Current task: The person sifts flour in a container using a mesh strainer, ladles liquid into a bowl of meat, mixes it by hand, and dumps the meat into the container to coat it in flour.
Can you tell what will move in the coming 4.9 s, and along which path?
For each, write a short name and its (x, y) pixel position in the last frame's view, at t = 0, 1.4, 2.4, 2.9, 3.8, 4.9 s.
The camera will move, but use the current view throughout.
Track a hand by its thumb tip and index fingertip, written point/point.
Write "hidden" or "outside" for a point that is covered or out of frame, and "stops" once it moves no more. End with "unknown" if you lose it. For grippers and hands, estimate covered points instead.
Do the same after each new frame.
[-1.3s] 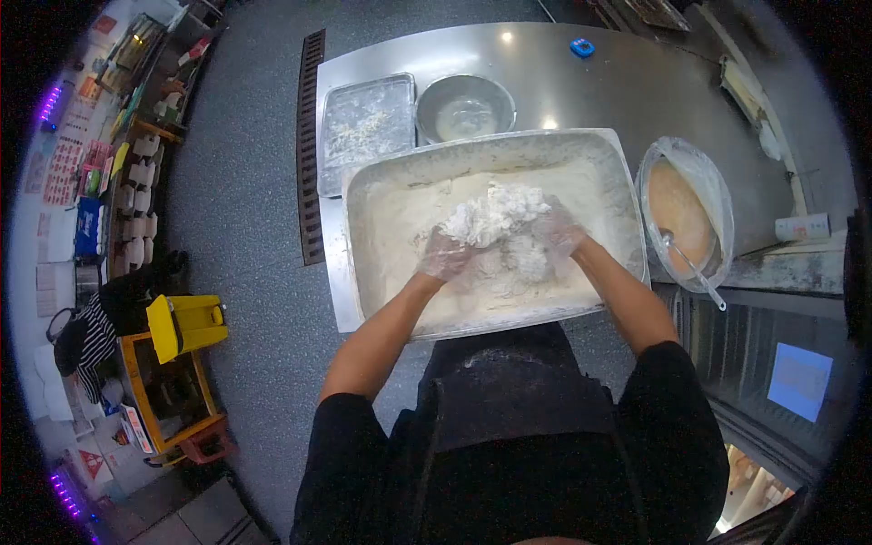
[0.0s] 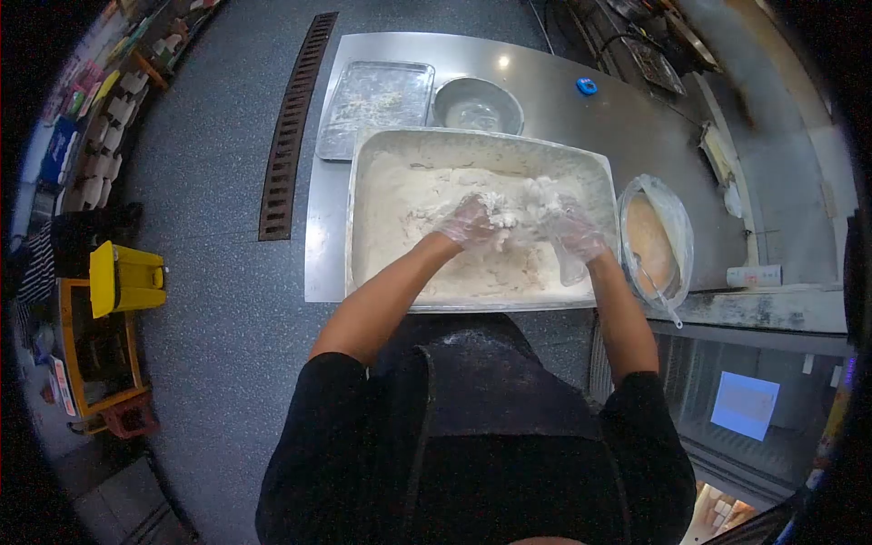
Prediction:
flour-coated meat pieces: (518, 213) (500, 216) (502, 230) (487, 231) (490, 226) (501, 196)
left hand: (505, 224)/(510, 210) (491, 198)/(481, 184) (454, 219)/(463, 207) (458, 203)/(470, 176) (483, 227)/(486, 207) (506, 204)/(511, 176)
right hand: (539, 216)/(534, 202) (537, 233)/(530, 215) (545, 213)/(548, 209) (510, 191)/(508, 186) (503, 222)/(496, 210) (511, 213)/(511, 193)

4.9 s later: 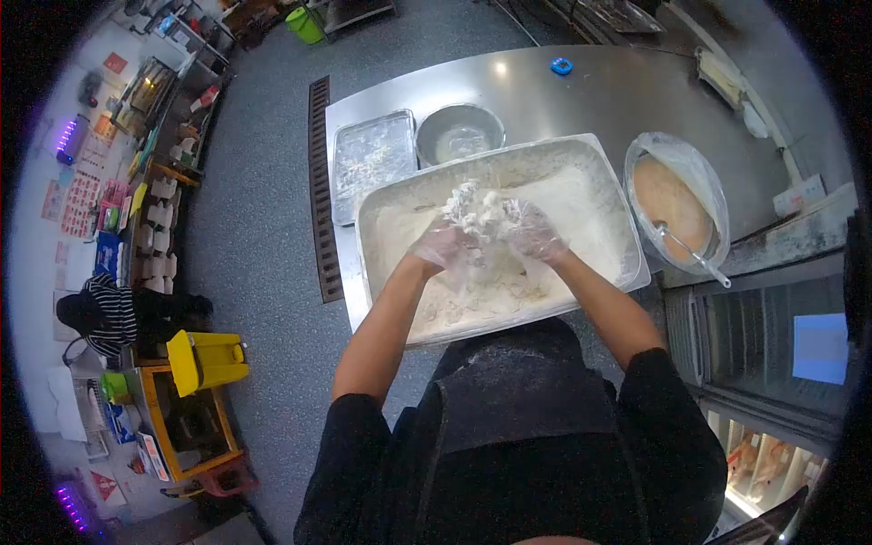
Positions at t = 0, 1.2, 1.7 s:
flour-coated meat pieces: (478, 218) (505, 234) (500, 229)
left hand: (479, 226)/(481, 196) (485, 242)/(479, 218) (489, 240)/(486, 217)
right hand: (494, 231)/(491, 210) (539, 229)/(537, 218) (513, 230)/(505, 207)

